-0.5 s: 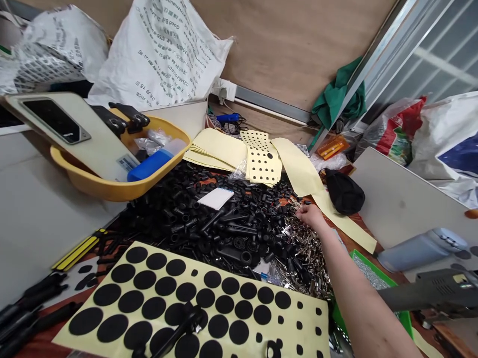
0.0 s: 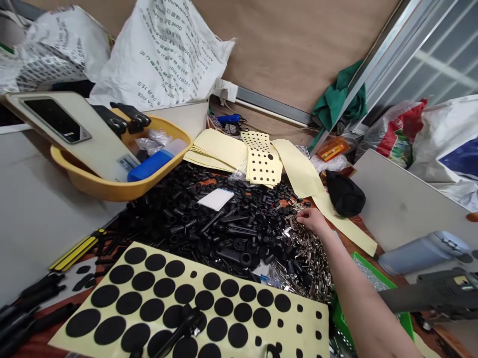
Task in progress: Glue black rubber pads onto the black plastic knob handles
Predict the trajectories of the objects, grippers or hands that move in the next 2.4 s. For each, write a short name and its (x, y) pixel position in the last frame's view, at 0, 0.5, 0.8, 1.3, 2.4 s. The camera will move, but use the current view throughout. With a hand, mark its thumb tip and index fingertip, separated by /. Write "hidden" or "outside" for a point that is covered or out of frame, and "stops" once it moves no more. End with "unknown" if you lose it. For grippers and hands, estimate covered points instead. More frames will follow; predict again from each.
black plastic knob handle: hidden hidden outside outside (305, 354)
right hand: (293, 215)/(296, 217) (297, 209)/(300, 213) (316, 258)/(314, 259) (316, 346)/(309, 340) outside/(321, 345)

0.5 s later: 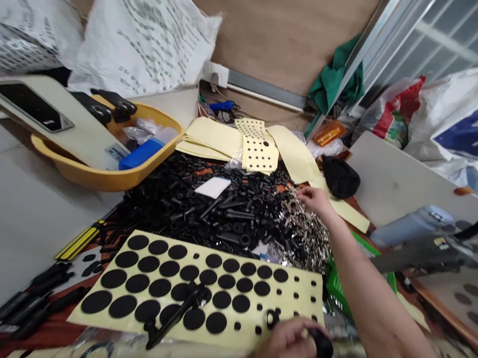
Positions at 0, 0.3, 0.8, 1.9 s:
black plastic knob handle: hidden (286, 327) (289, 324) (299, 314)
right hand: (293, 192)/(296, 196) (309, 234)/(307, 235) (308, 306)/(302, 303) (320, 319)/(313, 307)

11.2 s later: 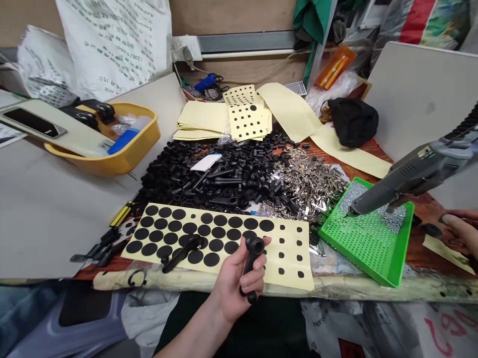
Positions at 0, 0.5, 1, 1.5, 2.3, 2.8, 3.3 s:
black plastic knob handle: (252, 262) (248, 260) (263, 257) (257, 258) (230, 252) (222, 241) (217, 244)
left hand: (244, 239)/(268, 242) (242, 237)/(263, 242) (266, 260)/(262, 234) (256, 266)/(261, 249) (230, 268)/(233, 271) (219, 253)/(225, 256) (208, 258)/(217, 259)

